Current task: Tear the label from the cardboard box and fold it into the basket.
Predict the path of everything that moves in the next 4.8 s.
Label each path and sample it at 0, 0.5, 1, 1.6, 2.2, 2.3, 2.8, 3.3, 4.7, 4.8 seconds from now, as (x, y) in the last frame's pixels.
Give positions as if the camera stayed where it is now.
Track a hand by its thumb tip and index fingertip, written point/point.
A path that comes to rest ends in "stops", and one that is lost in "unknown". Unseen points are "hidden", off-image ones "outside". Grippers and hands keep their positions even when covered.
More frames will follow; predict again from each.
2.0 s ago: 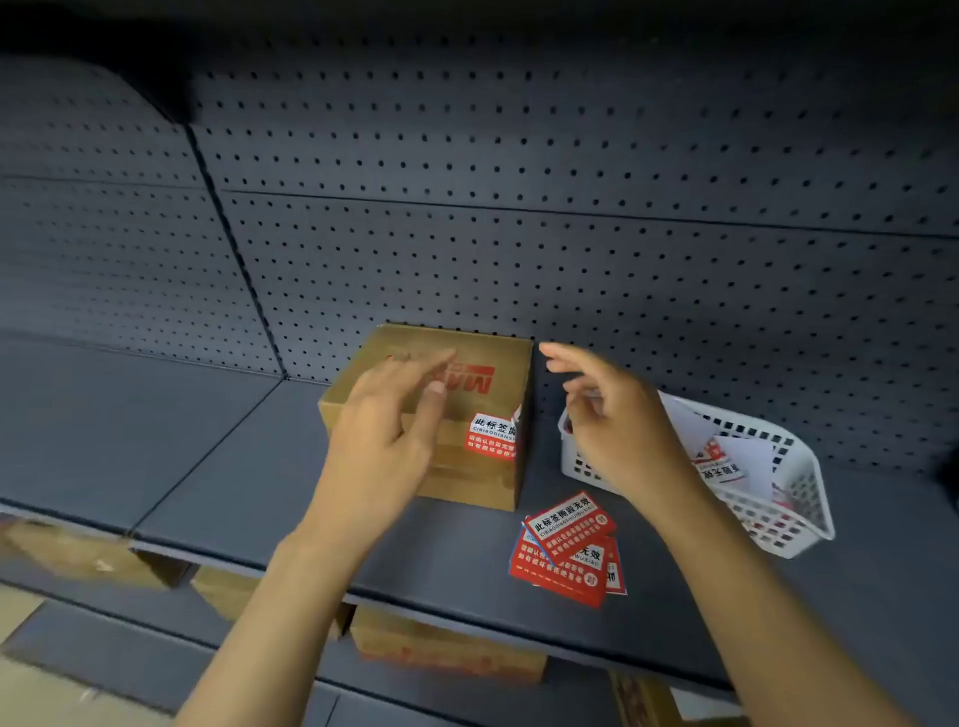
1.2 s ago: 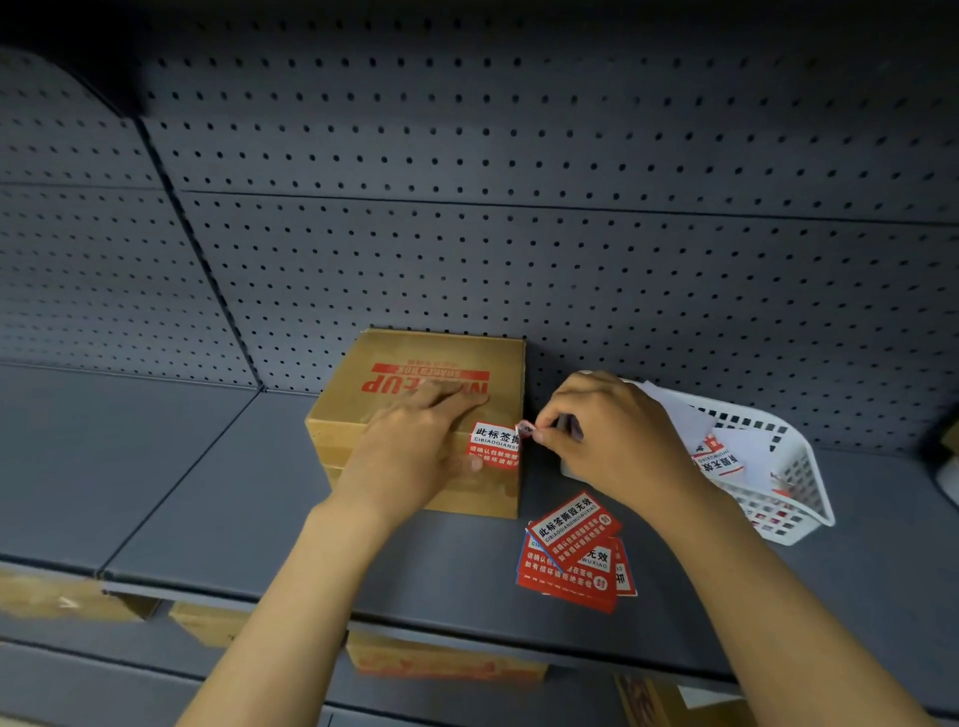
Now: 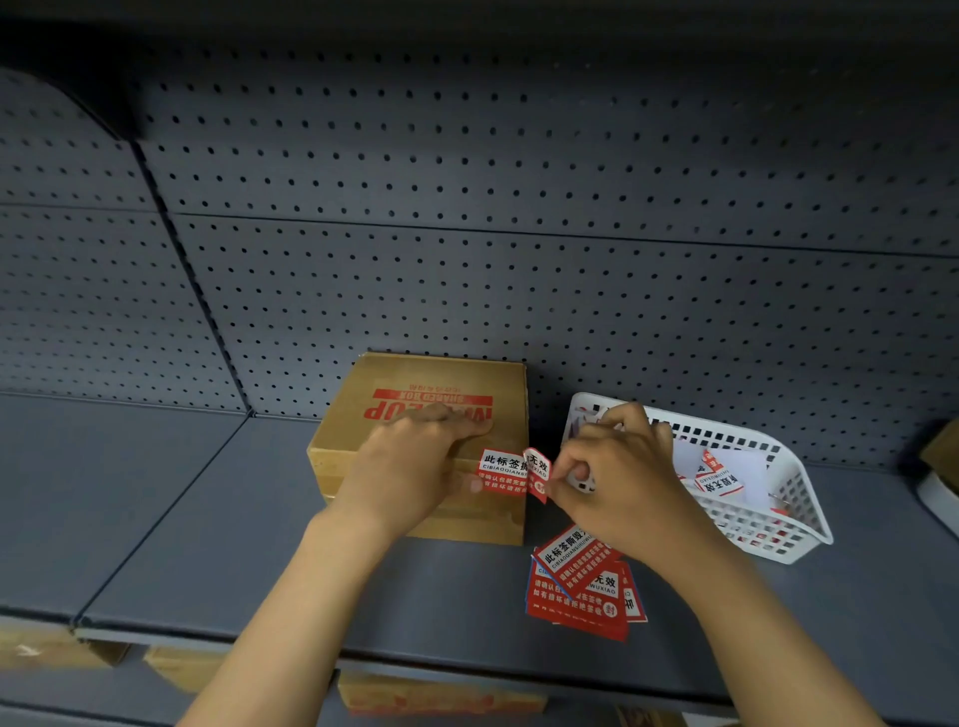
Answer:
red and white seal label: (514, 472) (516, 474) (511, 484) (559, 439) (676, 425) (692, 432) (698, 430) (700, 449) (698, 460) (698, 461)
left hand: (487, 474)/(492, 405) (490, 470)/(495, 403) (473, 466)/(494, 411) (537, 423)/(557, 398) (670, 424)/(630, 319) (687, 429)/(625, 305) (701, 409)/(675, 320) (730, 427)/(709, 365) (553, 456)/(579, 424) (554, 494)/(581, 462)
right hand: (541, 477)/(552, 475) (525, 465)/(545, 468) (530, 481)/(558, 506) (585, 444)/(610, 468) (716, 393)/(749, 386) (736, 395)/(806, 385) (709, 441)/(705, 427) (724, 442)/(719, 435) (624, 466)/(615, 454) (600, 498)/(594, 493)

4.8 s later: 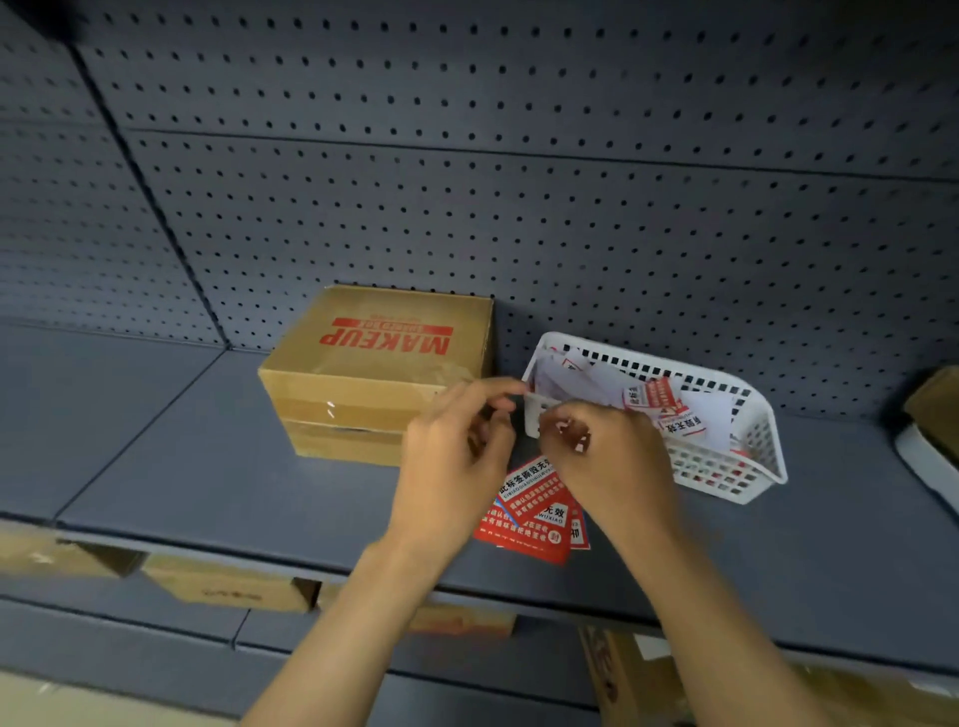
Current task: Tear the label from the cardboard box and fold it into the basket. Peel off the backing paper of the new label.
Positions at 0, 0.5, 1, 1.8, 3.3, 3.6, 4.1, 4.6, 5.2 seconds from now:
red and white seal label: (532, 489) (529, 480) (534, 474) (514, 393) (400, 387) (418, 340) (452, 341) (562, 341) (810, 353)
white backing paper: hidden hidden hidden hidden (391, 390) (419, 371) (563, 336) (811, 352) hidden
left hand: (495, 420)/(522, 389) (506, 525)/(508, 529) (514, 529)/(514, 514) (447, 411)/(466, 404) (410, 397)/(425, 405) (370, 383)/(368, 395) (373, 316)/(386, 345) (558, 306)/(554, 341) (745, 359)/(756, 350)
right hand: (546, 428)/(543, 424) (537, 478)/(561, 468) (540, 459)/(545, 465) (517, 370)/(538, 344) (429, 410)/(410, 402) (443, 374)/(424, 372) (631, 326)/(609, 329) (875, 373)/(857, 370) (857, 364)/(839, 357)

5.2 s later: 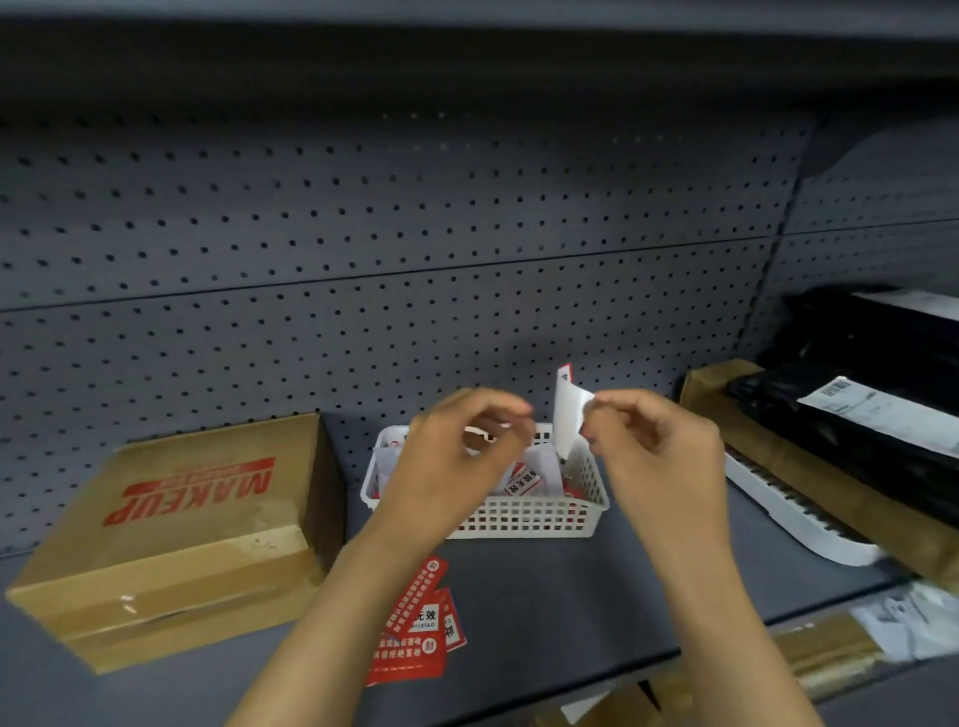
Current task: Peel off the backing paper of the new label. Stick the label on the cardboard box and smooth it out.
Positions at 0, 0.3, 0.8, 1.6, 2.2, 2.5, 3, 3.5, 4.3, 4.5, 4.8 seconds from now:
red and white seal label: (569, 409) (472, 410) (207, 515) (154, 623) (165, 612) (165, 608) (185, 613) (184, 617) (191, 608) stops
left hand: (526, 427)/(533, 416) (457, 462)/(461, 414) (149, 518)/(183, 516) (102, 625)/(83, 655) (116, 606)/(76, 644) (115, 603)/(68, 642) (115, 616)/(54, 595) (152, 604)/(124, 550) (146, 606)/(122, 540) (152, 621)/(123, 543) (179, 617)/(121, 542)
right hand: (596, 413)/(581, 411) (451, 434)/(442, 422) (254, 494)/(270, 503) (187, 610)/(209, 613) (200, 592)/(227, 598) (201, 589)/(226, 597) (210, 594)/(252, 589) (229, 578)/(285, 595) (212, 581)/(287, 589) (211, 582)/(278, 598) (177, 596)/(263, 610)

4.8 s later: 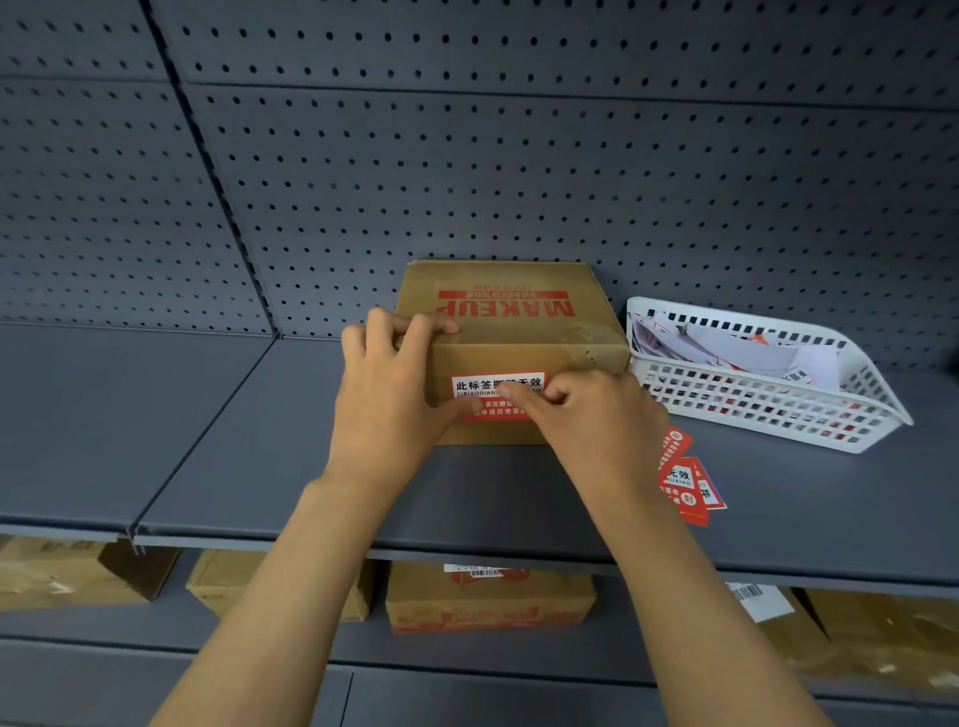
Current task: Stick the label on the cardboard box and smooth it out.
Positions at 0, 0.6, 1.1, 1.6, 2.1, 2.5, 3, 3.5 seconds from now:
left hand: (484, 403)/(447, 325) (492, 405)/(448, 325) (489, 416)/(448, 328) (461, 422)/(446, 328) (462, 421)/(444, 331) (422, 419)/(443, 331) (468, 421)/(444, 335) (441, 392)/(437, 323)
right hand: (498, 381)/(551, 418) (487, 381)/(530, 424) (493, 399)/(532, 429) (536, 399)/(571, 430) (525, 407)/(563, 438) (568, 410)/(603, 442) (515, 407)/(571, 437) (587, 416)/(632, 454)

